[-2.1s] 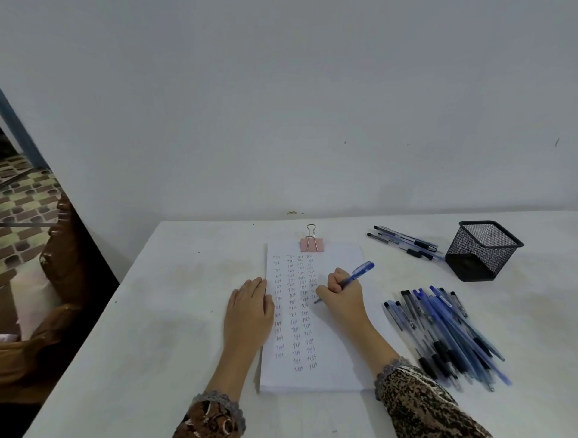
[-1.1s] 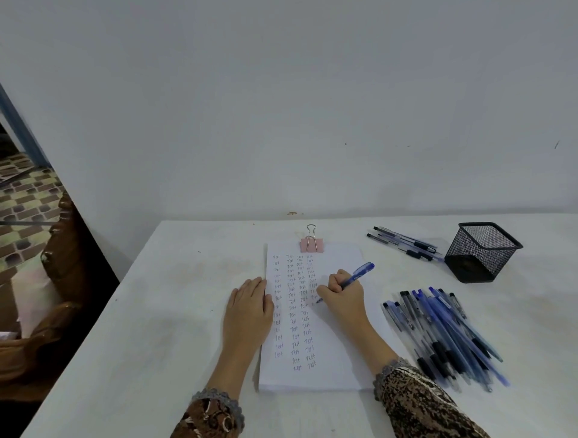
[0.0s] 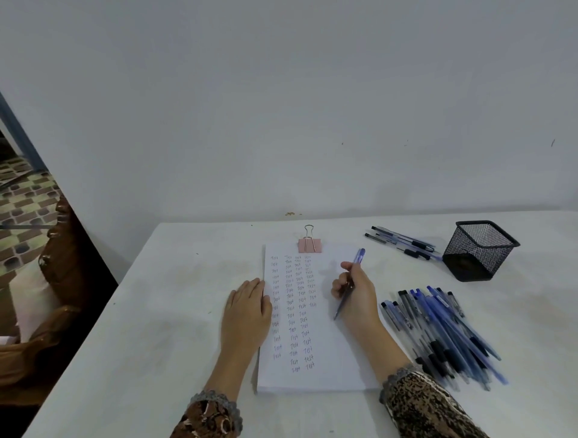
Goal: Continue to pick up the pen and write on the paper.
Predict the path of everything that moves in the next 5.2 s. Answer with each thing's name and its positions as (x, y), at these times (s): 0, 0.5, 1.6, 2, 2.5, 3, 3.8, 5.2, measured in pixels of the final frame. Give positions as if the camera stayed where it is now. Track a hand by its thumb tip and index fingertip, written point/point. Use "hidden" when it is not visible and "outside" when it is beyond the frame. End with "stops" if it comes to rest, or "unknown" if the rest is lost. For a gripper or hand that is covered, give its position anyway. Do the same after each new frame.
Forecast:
clear pen with black grip: (393, 246) (393, 246) (393, 246) (391, 249) (361, 263) (351, 294) (345, 288) (343, 296)
right hand: (354, 264)/(340, 268) (352, 267)/(340, 264) (399, 251)/(396, 245) (395, 249)/(391, 245) (373, 231)/(358, 266) (379, 261)/(358, 287) (318, 286)/(330, 283) (321, 297)/(340, 296)

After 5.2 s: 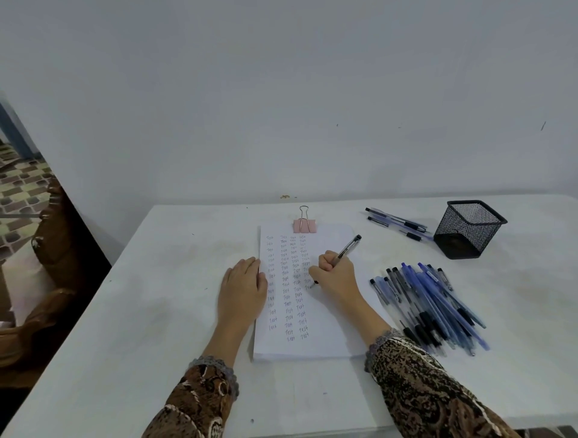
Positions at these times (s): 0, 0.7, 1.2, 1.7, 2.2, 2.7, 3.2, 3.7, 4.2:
clear pen with black grip: (337, 260) (350, 258) (342, 262) (346, 259) (448, 299) hidden hidden hidden hidden
clear pen with black grip: (396, 229) (396, 229) (396, 229) (396, 229) (396, 229) (396, 229) (390, 237) (341, 259) (343, 267)
right hand: (315, 273)/(334, 270) (323, 256)/(341, 263) (343, 245)/(329, 253) (343, 244)/(333, 253) (422, 288)/(436, 292) (409, 237)/(404, 227) (399, 233)/(399, 229) (367, 236)/(349, 250) (365, 239)/(351, 254)

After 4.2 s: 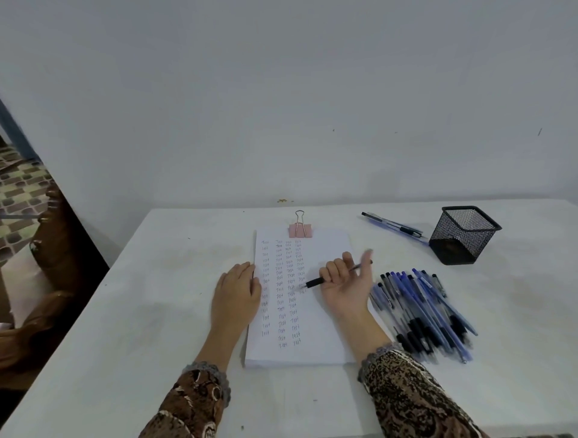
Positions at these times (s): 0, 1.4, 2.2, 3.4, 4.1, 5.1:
clear pen with black grip: (334, 275) (328, 268) (327, 274) (332, 273) (333, 270) (441, 302)
right hand: (358, 246)/(344, 260) (306, 273)/(318, 269) (308, 285)/(326, 284) (315, 281)/(330, 281) (338, 255)/(328, 255) (423, 288)/(425, 283)

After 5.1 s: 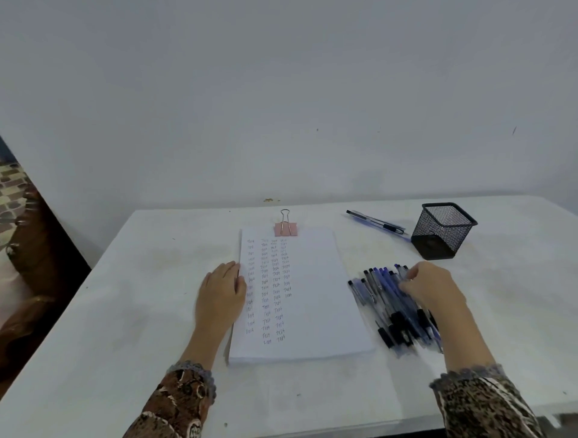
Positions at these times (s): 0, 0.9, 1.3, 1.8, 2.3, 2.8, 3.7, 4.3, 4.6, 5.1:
clear pen with black grip: (376, 221) (376, 221) (361, 218) (356, 223) (333, 224) (320, 266) (317, 274) (309, 274) stops
right hand: (405, 283)/(407, 278) (383, 232)/(383, 215) (370, 228)/(376, 225) (369, 225)/(371, 231) (327, 238)/(327, 228) (353, 254)/(335, 276) (299, 282)/(318, 280) (295, 288)/(312, 287) stops

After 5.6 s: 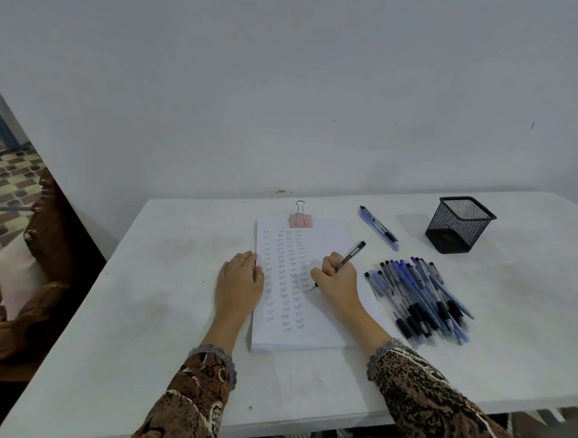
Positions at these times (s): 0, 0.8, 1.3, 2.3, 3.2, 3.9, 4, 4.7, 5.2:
clear pen with black grip: (340, 264) (330, 260) (441, 259) hidden hidden hidden hidden hidden hidden
slim light blue stick pen: (378, 231) (378, 231) (378, 231) (378, 231) (367, 221) (312, 258) (309, 264) (319, 258) (315, 253)
translucent blue pen cap: (393, 245) (393, 245) (393, 245) hidden hidden (284, 260) (280, 267) (290, 258) (283, 253)
right hand: (320, 276)/(336, 275) (334, 247)/(321, 253) (432, 252)/(434, 251) (390, 238)/(384, 234) (375, 221)/(375, 223) (295, 254)/(291, 253) (289, 260)/(291, 267) (296, 251)/(312, 261) (292, 249)/(293, 249)

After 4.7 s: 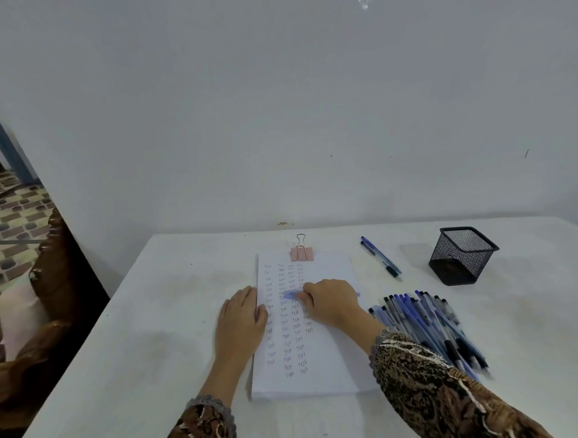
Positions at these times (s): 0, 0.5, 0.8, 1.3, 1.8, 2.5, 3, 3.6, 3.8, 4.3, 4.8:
slim light blue stick pen: (321, 295) (316, 289) (316, 295) (316, 289) (320, 268) (345, 309) (341, 314) (341, 313) (340, 314) (343, 311) (359, 306)
right hand: (297, 287)/(314, 297) (293, 285)/(295, 285) (290, 291)/(293, 292) (294, 297)/(298, 287) (320, 245)/(322, 249) (320, 312)/(339, 315) (318, 327)/(337, 324) (317, 325)/(337, 325) (319, 325)/(338, 325) (321, 321)/(341, 322) (333, 307)/(358, 312)

